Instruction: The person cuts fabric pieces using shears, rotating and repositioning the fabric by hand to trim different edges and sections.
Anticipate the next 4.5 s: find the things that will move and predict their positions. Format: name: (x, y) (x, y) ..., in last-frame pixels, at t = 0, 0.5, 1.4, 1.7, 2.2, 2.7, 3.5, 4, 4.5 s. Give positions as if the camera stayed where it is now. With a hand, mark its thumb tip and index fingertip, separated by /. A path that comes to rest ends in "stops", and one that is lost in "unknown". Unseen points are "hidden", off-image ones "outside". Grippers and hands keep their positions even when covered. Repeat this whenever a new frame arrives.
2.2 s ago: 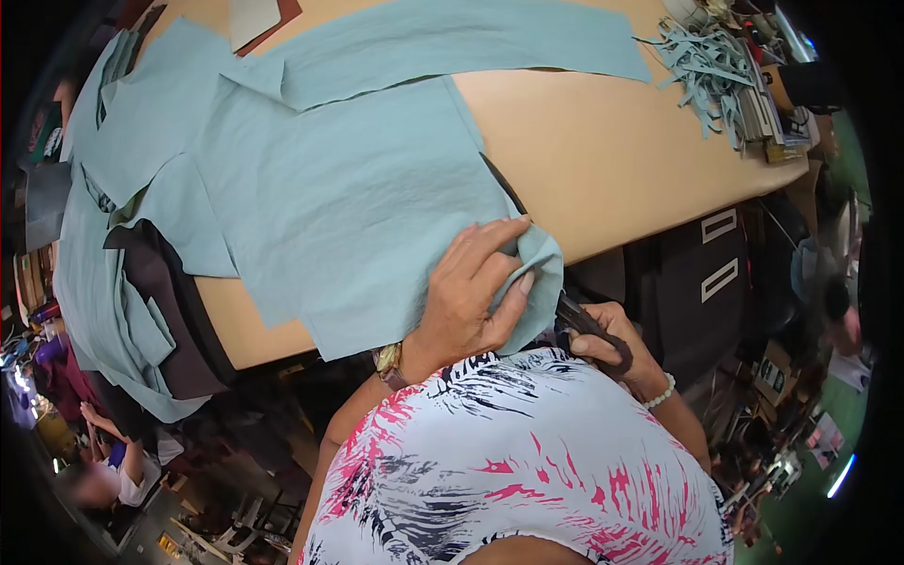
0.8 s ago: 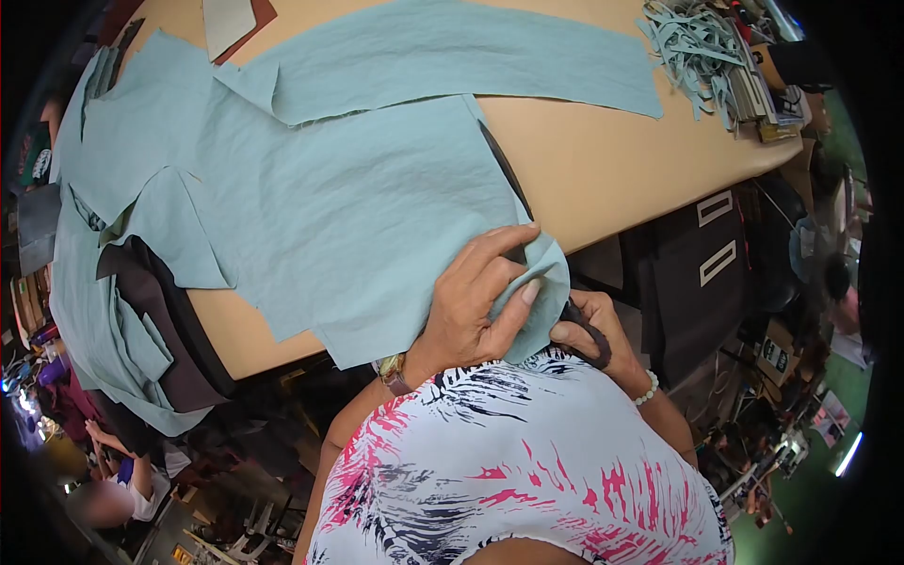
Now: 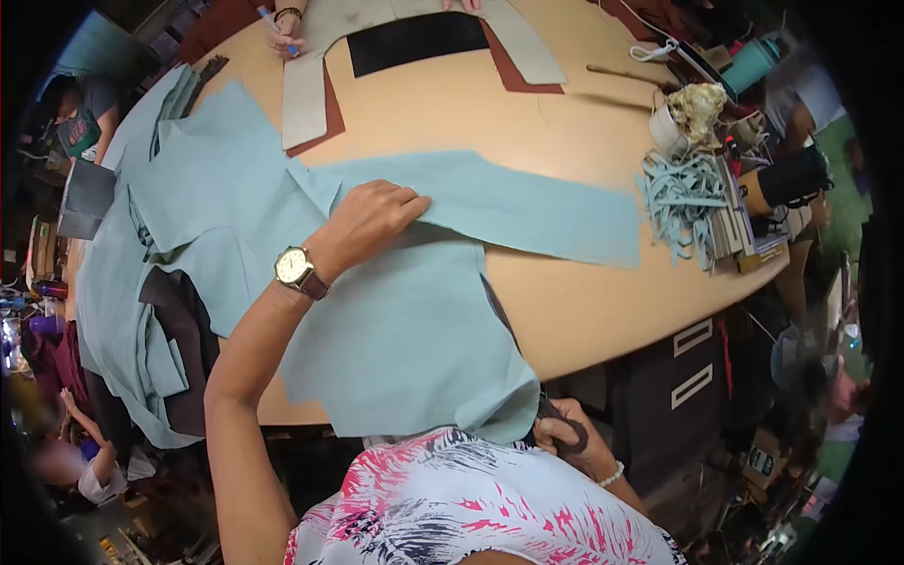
large dark tailor's shears: (544, 404) (540, 379) (539, 391) (538, 389) (541, 392) (540, 372) (518, 371) stops
light teal sleeved fabric panel: (403, 290) (411, 257) (426, 287) (414, 292) (379, 278) (389, 288) (380, 298) (384, 301) (385, 305)
left hand: (402, 215)/(418, 199) (434, 123)/(451, 96) (456, 99)/(451, 84) (467, 168)/(472, 136) (460, 325)/(457, 287) (465, 344)/(480, 315) (461, 357)/(474, 332) stops
right hand: (537, 421)/(539, 434) (550, 409)/(548, 420) (559, 436)/(566, 441) (559, 433)/(565, 438) (553, 435)/(563, 436) (565, 429)/(567, 425) (549, 423)/(548, 418) (539, 433)/(542, 421) (543, 434)/(546, 426)

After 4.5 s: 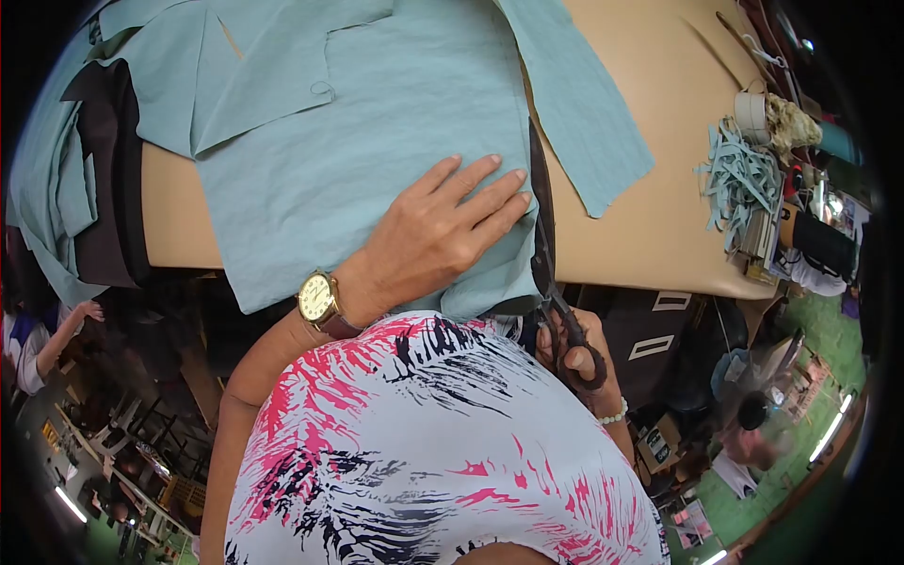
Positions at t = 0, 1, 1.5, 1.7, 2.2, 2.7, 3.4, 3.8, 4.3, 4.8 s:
large dark tailor's shears: (544, 271) (545, 286) stops
light teal sleeved fabric panel: (400, 113) (404, 121) (407, 125) (406, 125) (404, 126) (407, 132) (411, 140) stops
right hand: (570, 360)/(553, 342) (562, 373)/(553, 358) (544, 372)/(550, 365) (540, 369)/(551, 365) (551, 370)/(548, 355) (548, 371)/(540, 344) (544, 372)/(537, 346) (544, 366)/(535, 348) (539, 365)/(539, 358) (531, 365)/(540, 362)

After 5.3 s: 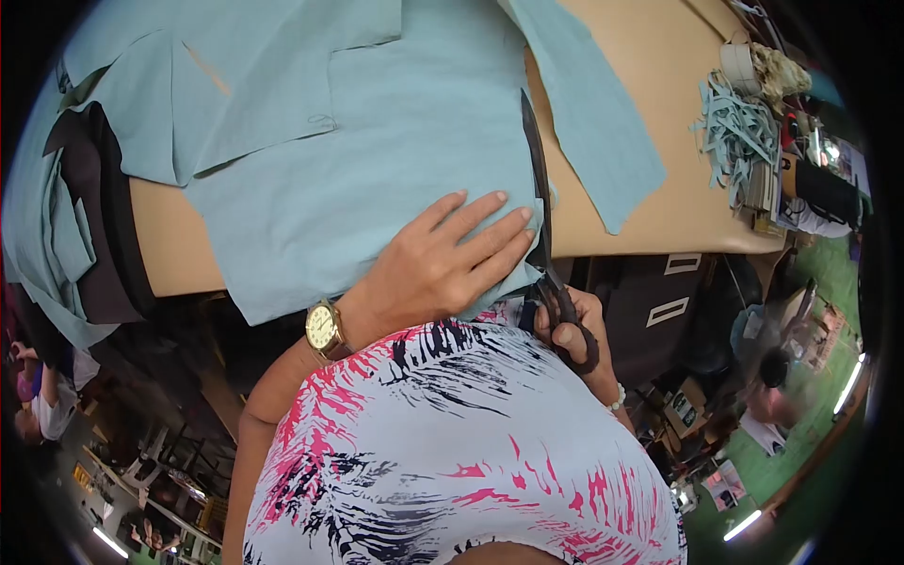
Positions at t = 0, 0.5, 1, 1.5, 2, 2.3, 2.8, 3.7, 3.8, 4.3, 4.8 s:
large dark tailor's shears: (544, 251) (542, 252) (542, 231) (543, 229) (544, 230) (542, 223) (543, 220) (547, 213) (546, 204) (541, 200) (535, 203)
light teal sleeved fabric panel: (403, 141) (406, 140) (409, 142) (408, 144) (408, 143) (407, 144) (437, 153) (420, 114) (419, 114) (425, 119) (427, 125)
left hand: (492, 256)/(517, 232) (492, 259)/(517, 235) (492, 269)/(520, 248) (493, 273)/(519, 251) (491, 276)/(516, 252) (489, 277)/(516, 254) (502, 87)/(550, 75) (490, 95)/(537, 2) stops
right hand: (545, 332)/(544, 325) (530, 325)/(540, 325) (543, 303)/(537, 305) (540, 299)/(530, 294) (537, 300)/(533, 298) (537, 292)/(532, 294) (538, 291)/(541, 302) (568, 288)/(562, 298) (569, 283)/(559, 293) (553, 267)/(550, 286) (527, 280)/(525, 288)

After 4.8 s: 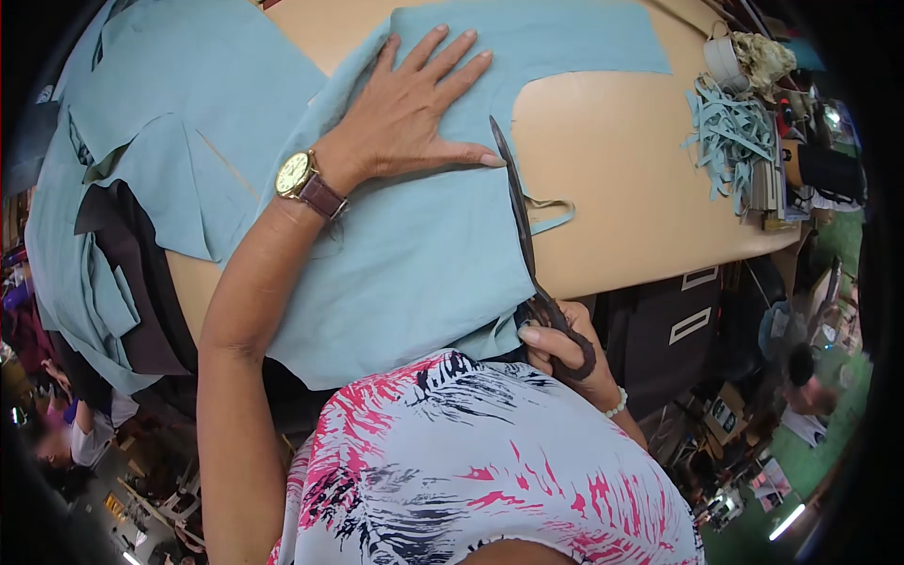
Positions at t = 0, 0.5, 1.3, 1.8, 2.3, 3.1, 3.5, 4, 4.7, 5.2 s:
large dark tailor's shears: (528, 257) (524, 261) (516, 224) (511, 226) (503, 235) (490, 238) (507, 233) (516, 272) (496, 237) (487, 243)
light teal sleeved fabric panel: (424, 196) (426, 201) (420, 203) (428, 213) (432, 213) (424, 217) (420, 163) (429, 226) (429, 222) (424, 237)
right hand: (525, 330)/(527, 335) (514, 334)/(518, 335) (527, 290)/(526, 318) (503, 304)/(510, 321) (490, 309)/(492, 319) (477, 308)/(477, 319) (509, 307)/(506, 320) (544, 346)/(544, 354) (555, 300)/(533, 332) (525, 311)/(526, 340)

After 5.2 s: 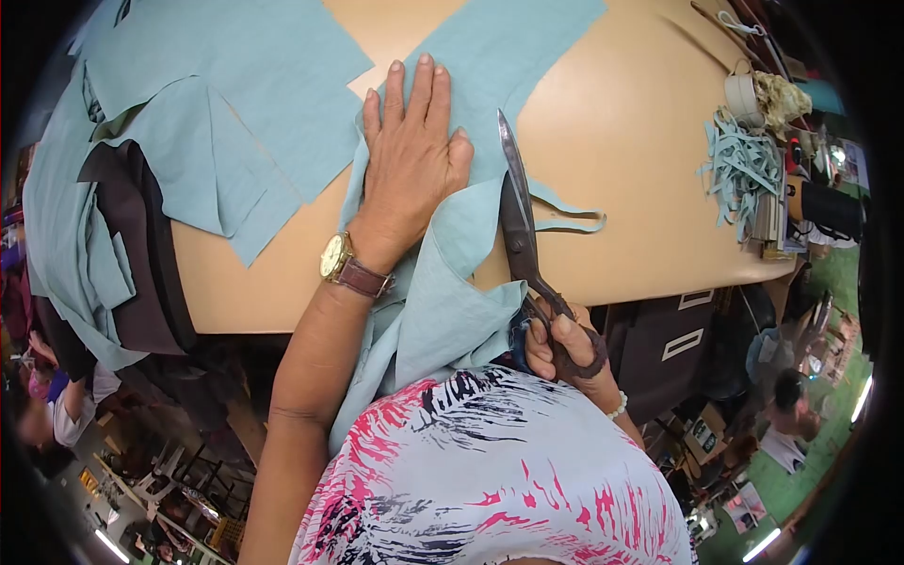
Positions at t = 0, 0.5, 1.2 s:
large dark tailor's shears: (520, 246) (508, 250) (502, 251)
right hand: (553, 314)/(547, 343) (511, 327)/(526, 347) (499, 332)/(503, 345)

